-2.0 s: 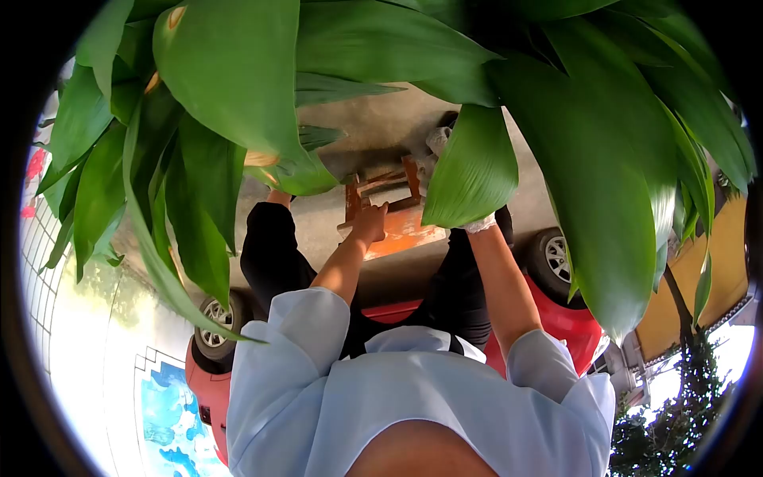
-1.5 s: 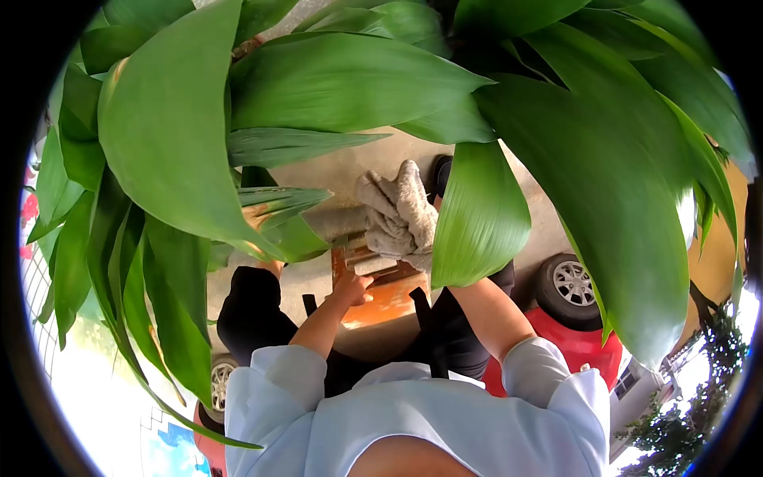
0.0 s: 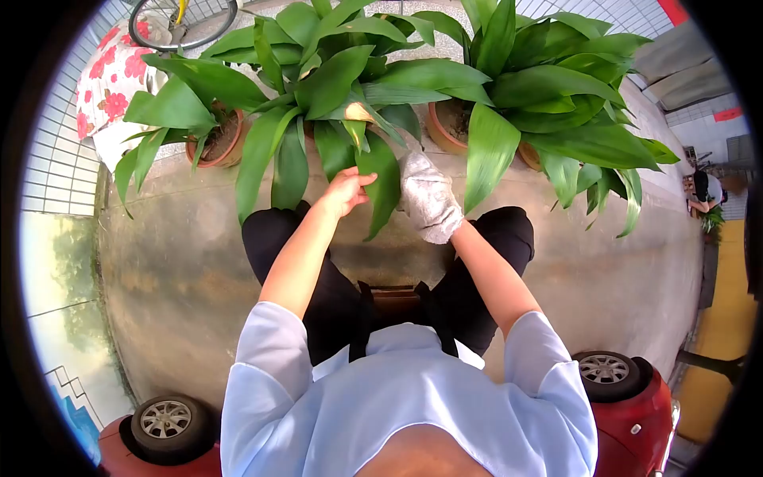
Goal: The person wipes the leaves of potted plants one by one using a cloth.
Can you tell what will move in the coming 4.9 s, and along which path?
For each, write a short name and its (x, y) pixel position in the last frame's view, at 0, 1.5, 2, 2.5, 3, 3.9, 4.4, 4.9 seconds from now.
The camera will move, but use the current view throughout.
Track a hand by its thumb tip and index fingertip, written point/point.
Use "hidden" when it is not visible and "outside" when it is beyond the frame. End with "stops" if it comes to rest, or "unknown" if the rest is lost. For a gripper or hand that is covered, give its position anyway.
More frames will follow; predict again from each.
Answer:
light grey cloth: (428, 199) (407, 232) (441, 272) (385, 218) (356, 167) (416, 247) (415, 203) (398, 168)
left hand: (374, 175)/(379, 170) (367, 190)/(371, 190) (382, 207)/(387, 192) (377, 205)/(383, 195) (373, 214)/(381, 202) (365, 177)/(371, 170) (383, 199)/(388, 195) (383, 218)/(390, 213)
right hand: (406, 188)/(407, 182) (385, 228)/(391, 224) (426, 272)/(425, 255) (374, 221)/(366, 208) (346, 169)/(343, 164) (399, 252)/(401, 227) (387, 169)/(368, 186) (369, 142)/(370, 140)

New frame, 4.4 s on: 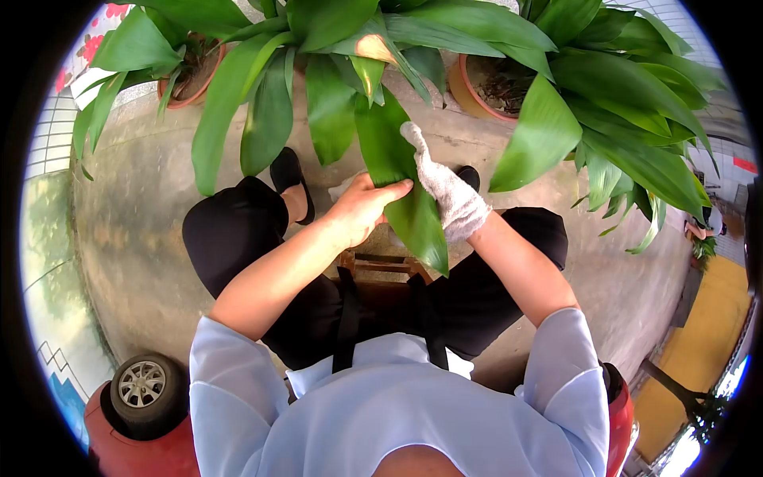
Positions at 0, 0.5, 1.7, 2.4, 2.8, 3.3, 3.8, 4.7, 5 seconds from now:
light grey cloth: (451, 193) (428, 136) (435, 201) (399, 193) (388, 136) (418, 177) (419, 207) (407, 203) (435, 180)
left hand: (410, 183)/(415, 175) (405, 207)/(413, 198) (377, 149)/(385, 162) (396, 192)/(402, 171) (388, 214)/(401, 184) (394, 180)/(389, 198) (382, 160)/(384, 158) (371, 145)/(378, 139) (375, 155)/(385, 146)
right hand: (421, 141)/(388, 156) (397, 96)/(396, 92) (390, 183)/(392, 179) (394, 220)/(383, 187) (363, 154)/(359, 146) (394, 170)/(396, 167) (397, 196)/(394, 185) (395, 206)/(387, 180) (419, 173)/(420, 153)

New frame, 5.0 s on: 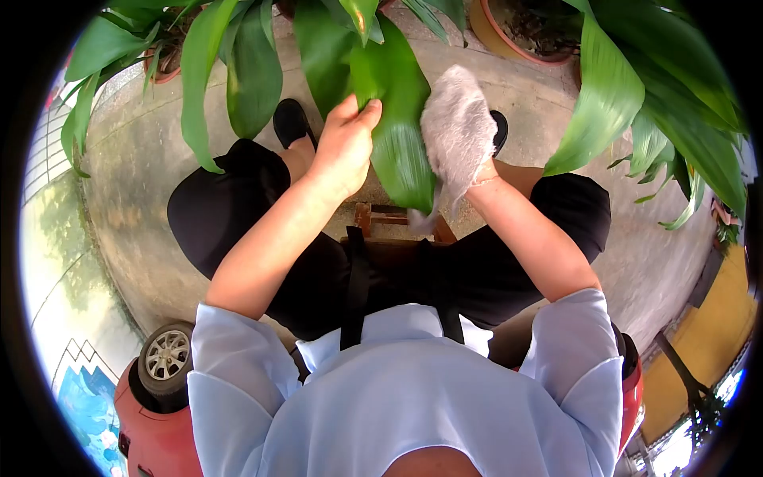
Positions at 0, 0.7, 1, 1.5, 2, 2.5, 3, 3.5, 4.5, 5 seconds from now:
light grey cloth: (457, 129) (433, 102) (448, 128) (536, 158) (444, 166) (337, 126) (300, 61) (297, 111) (318, 161) (314, 116)
left hand: (378, 101)/(391, 89) (384, 93)/(416, 104) (326, 67)/(323, 75) (357, 73)/(343, 68) (321, 108)/(332, 102) (294, 128)/(300, 121) (278, 122)/(285, 114) (285, 143)/(291, 121) (294, 167)/(301, 129) (286, 162)/(298, 127)
right hand: (437, 120)/(437, 96) (406, 74)/(403, 79) (400, 91)/(396, 74) (558, 83)/(498, 61) (389, 162)/(374, 132) (333, 146)/(319, 129) (260, 72)/(260, 62) (292, 141)/(282, 121) (301, 176)/(291, 148) (308, 118)/(308, 97)

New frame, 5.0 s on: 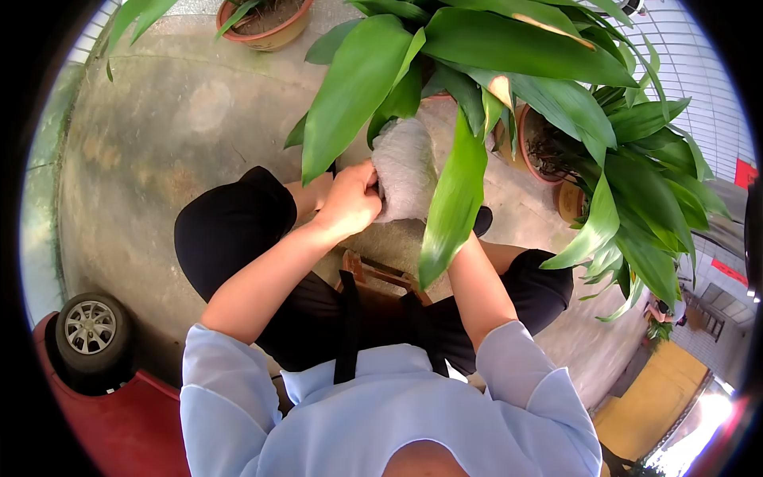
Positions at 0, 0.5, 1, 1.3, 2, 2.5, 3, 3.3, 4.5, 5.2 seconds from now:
light grey cloth: (403, 171) (449, 211) (400, 136) (428, 101) (419, 195) (437, 244) (505, 292) (508, 274) (403, 317) (433, 232)
left hand: (374, 199)/(397, 175) (383, 199)/(402, 164) (386, 201)/(400, 181) (391, 203)/(408, 179) (398, 208)/(393, 213) (434, 180)/(423, 179) (489, 237)/(472, 230) (504, 224)/(478, 232) (481, 294)/(490, 270) (413, 250)/(441, 208)
right hand: (400, 170)/(402, 151) (417, 200)/(421, 184) (382, 133)/(379, 125) (400, 85)/(402, 84) (424, 169)/(410, 158) (453, 210)/(441, 194) (541, 246)/(521, 251) (494, 258)/(495, 241) (467, 333)/(473, 320) (519, 256)/(469, 221)

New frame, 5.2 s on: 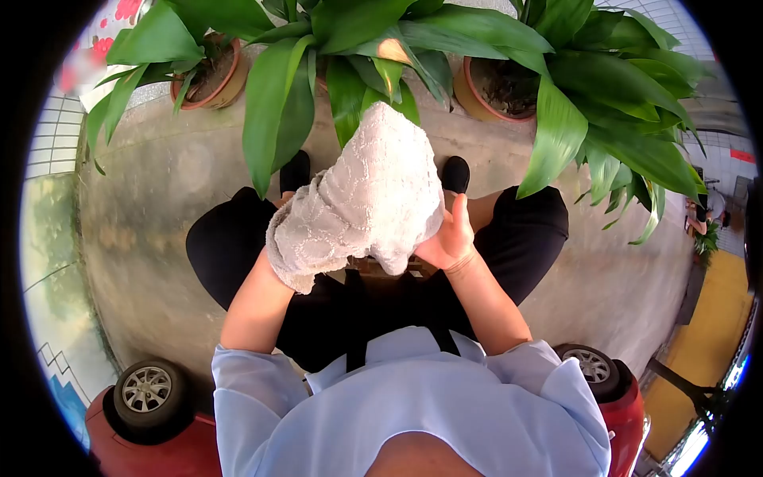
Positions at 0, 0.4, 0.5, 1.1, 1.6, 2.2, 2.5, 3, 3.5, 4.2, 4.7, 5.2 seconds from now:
light grey cloth: (364, 197) (403, 170) (406, 170) (405, 165) (452, 154) (406, 153) (400, 161) (444, 176) (401, 175) (467, 184) (476, 190) (433, 181)
left hand: (358, 221)/(363, 174) (316, 185)/(317, 154) (313, 190)/(308, 155) (284, 195)/(282, 164) (264, 167)/(277, 135) (277, 149)/(262, 108) (251, 150)/(248, 130) (234, 142)/(227, 125) (156, 151)/(206, 85) (361, 172)/(398, 160) (368, 169)/(382, 162) (348, 146)/(337, 153)
right hand: (457, 189)/(401, 176) (563, 165)/(533, 140) (572, 164)/(544, 140) (538, 154)/(528, 151) (550, 171)/(540, 170) (533, 163)/(536, 166) (515, 175)/(528, 165) (531, 184)/(548, 187) (579, 129)/(534, 99) (579, 183)/(516, 141) (583, 267)/(528, 163) (515, 199)/(500, 173)

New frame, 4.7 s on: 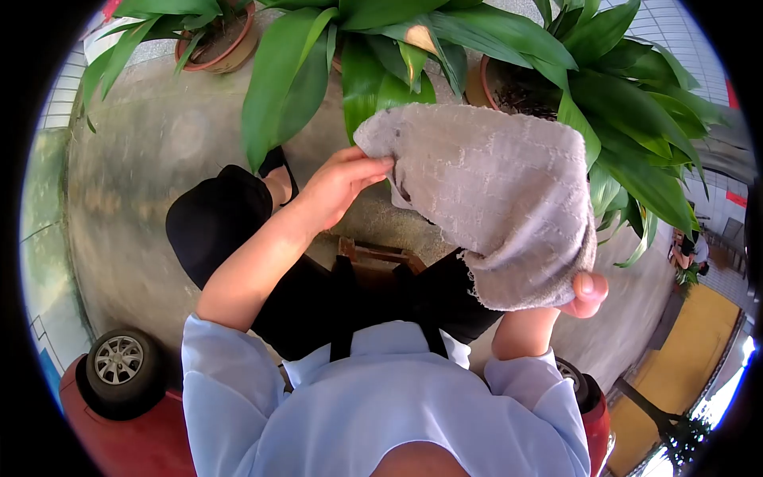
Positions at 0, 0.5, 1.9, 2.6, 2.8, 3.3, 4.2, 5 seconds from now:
light grey cloth: (495, 197) (448, 181) (266, 115) (250, 132) (278, 174) (317, 174) (353, 116) (371, 215)
left hand: (383, 158)/(396, 153) (367, 132)/(353, 137) (261, 153)/(268, 149) (242, 154)/(253, 144) (222, 155)/(234, 139) (263, 162)/(266, 156) (306, 181)/(298, 179) (339, 112)/(351, 102)
right hand: (589, 287)/(551, 180) (525, 210)/(511, 182) (273, 131)/(258, 107) (266, 157)/(247, 132) (300, 180)/(280, 166) (348, 125)/(319, 120) (327, 112)/(323, 98) (365, 190)/(363, 169)

